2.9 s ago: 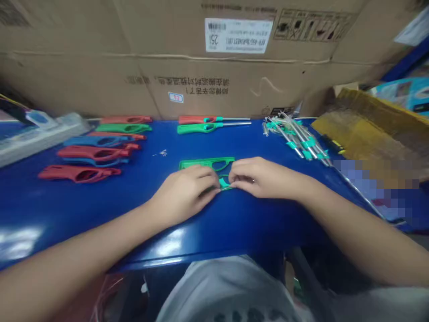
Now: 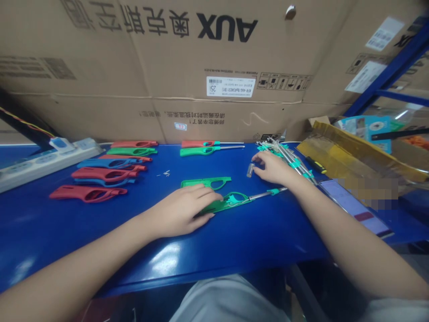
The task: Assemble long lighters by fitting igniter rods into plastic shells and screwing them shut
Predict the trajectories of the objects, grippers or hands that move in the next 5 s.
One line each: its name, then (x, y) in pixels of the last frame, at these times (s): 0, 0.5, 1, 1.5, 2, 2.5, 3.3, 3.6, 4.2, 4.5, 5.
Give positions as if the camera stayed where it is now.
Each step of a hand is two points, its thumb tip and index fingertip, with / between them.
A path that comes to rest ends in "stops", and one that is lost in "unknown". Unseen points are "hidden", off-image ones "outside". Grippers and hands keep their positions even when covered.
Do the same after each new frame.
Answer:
small clear gas tank: (251, 170) (246, 168) (219, 185) (212, 186) (213, 190) (216, 192) (215, 197) (210, 195) (210, 197) (216, 196) (215, 198)
left hand: (211, 214)/(223, 203) (212, 212)/(223, 201) (220, 194)/(226, 188) (212, 180)/(213, 181) (220, 190)/(220, 184) (223, 196)/(223, 195) (220, 199)/(225, 193) (211, 192)/(224, 196) (216, 192)/(216, 195) (221, 195)/(221, 195) (219, 200)/(218, 197)
right hand: (256, 167)/(252, 163) (243, 172)/(249, 171) (220, 189)/(227, 188) (224, 198)/(222, 196) (232, 209)/(229, 208) (231, 207)/(231, 204) (231, 205)/(228, 204) (231, 205)/(228, 204) (230, 205)/(228, 204) (228, 205)/(227, 204) (225, 205)/(222, 204)

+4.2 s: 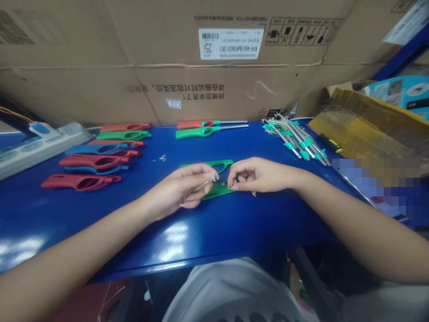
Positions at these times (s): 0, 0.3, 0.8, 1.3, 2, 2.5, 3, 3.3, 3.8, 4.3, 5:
small clear gas tank: (206, 183) (214, 182) (212, 184) (213, 190) (215, 192) (215, 192) (215, 194) (216, 193) (216, 190) stops
left hand: (215, 177)/(216, 180) (220, 180)/(221, 180) (219, 186)/(218, 182) (220, 191)/(219, 186) (220, 194)/(219, 185) (220, 196)/(217, 181) (221, 195)/(219, 183) (222, 192)/(219, 183) (222, 187)/(219, 182) (221, 186)/(219, 181) (217, 188)/(214, 189)
right hand: (232, 191)/(230, 189) (230, 191)/(228, 189) (226, 190)/(223, 189) (225, 193)/(220, 191) (226, 192)/(220, 192) (224, 193)/(221, 183) (224, 194)/(222, 183) (223, 194)/(222, 185) (225, 192)/(225, 189) (224, 192)/(225, 192) (224, 192)/(223, 188)

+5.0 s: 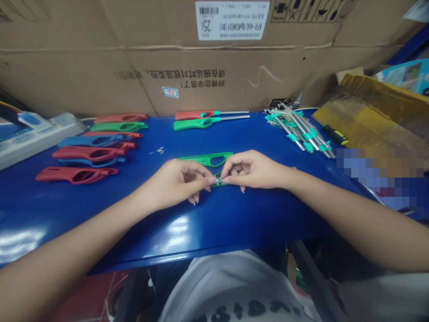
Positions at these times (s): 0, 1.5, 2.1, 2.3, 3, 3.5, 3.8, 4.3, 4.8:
left hand: (216, 181)/(214, 182) (217, 179)/(212, 187) (218, 180)/(212, 194) (218, 180)/(212, 195) (221, 181)/(212, 196) (222, 182)/(217, 188) (221, 179)/(216, 186) (218, 179)/(209, 193) (219, 181)/(201, 198)

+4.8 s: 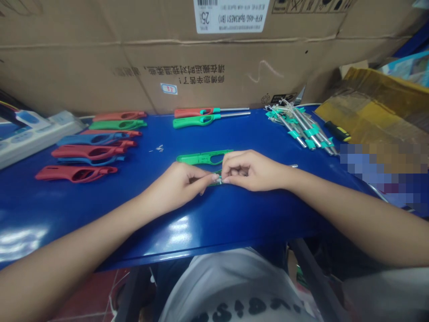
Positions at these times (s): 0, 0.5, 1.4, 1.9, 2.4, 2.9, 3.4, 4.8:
left hand: (219, 179)/(201, 196) (219, 178)/(216, 179) (219, 176)/(216, 183) (219, 176)/(217, 183) (220, 179)/(217, 176) (217, 176)/(216, 177) (217, 175)/(217, 179) (214, 178)/(213, 175)
right hand: (226, 181)/(227, 184) (225, 181)/(223, 181) (222, 176)/(225, 178) (222, 177)/(225, 179) (221, 171)/(225, 179) (222, 176)/(224, 176) (222, 177)/(225, 178) (221, 171)/(223, 176)

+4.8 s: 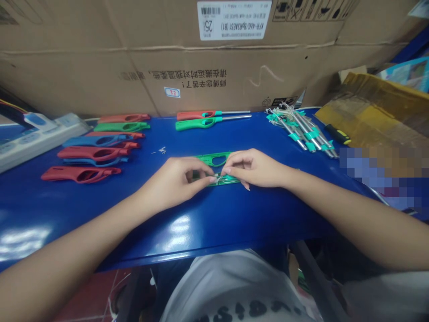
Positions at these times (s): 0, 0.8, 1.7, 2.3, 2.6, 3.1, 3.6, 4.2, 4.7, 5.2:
green lighter shell cover half: (208, 160) (208, 160) (208, 160) (208, 160) (208, 160) (208, 160) (208, 160) (207, 160) (206, 158) (217, 158)
left hand: (216, 180)/(215, 177) (214, 179)/(214, 180) (212, 182)/(215, 180) (211, 183)/(216, 183) (209, 183)/(213, 184) (211, 183)/(213, 182) (212, 183)/(214, 183) (197, 168)/(203, 163) (189, 164)/(197, 159) (208, 165)/(207, 164)
right hand: (223, 172)/(224, 177) (222, 173)/(224, 178) (222, 175)/(222, 178) (228, 181)/(217, 181) (231, 191)/(218, 191) (237, 176)/(231, 178) (240, 174)/(232, 176) (251, 161)/(252, 157) (249, 179)/(252, 165) (235, 168)/(227, 140)

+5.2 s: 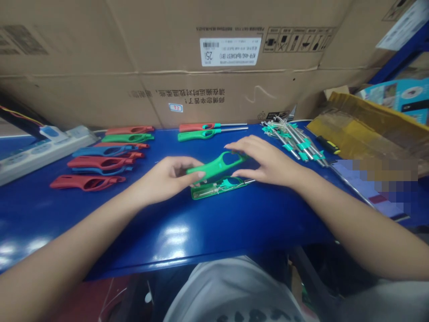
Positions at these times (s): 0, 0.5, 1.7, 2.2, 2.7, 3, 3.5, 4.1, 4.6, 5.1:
green lighter shell half with igniter rod: (221, 188) (218, 190) (220, 191) (220, 191) (219, 184) (221, 181) (220, 171) (214, 181) (215, 182) (217, 178)
green lighter shell cover half: (216, 167) (218, 183) (219, 186) (219, 186) (219, 180) (220, 178) (219, 168) (213, 177) (214, 177) (216, 175)
left hand: (207, 174)/(207, 173) (207, 193)/(211, 183) (206, 197)/(211, 187) (205, 197)/(209, 189) (210, 187)/(208, 183) (210, 185)/(210, 181) (207, 177)/(210, 167) (212, 186)/(210, 175) (210, 188)/(208, 178) (208, 184)/(215, 172)
right hand: (233, 177)/(225, 151) (231, 189)/(227, 178) (230, 194)/(227, 179) (229, 193)/(225, 180) (229, 186)/(225, 184) (231, 184)/(228, 182) (234, 171)/(240, 171) (225, 184)/(217, 173) (225, 183)/(221, 175) (231, 175)/(228, 172)

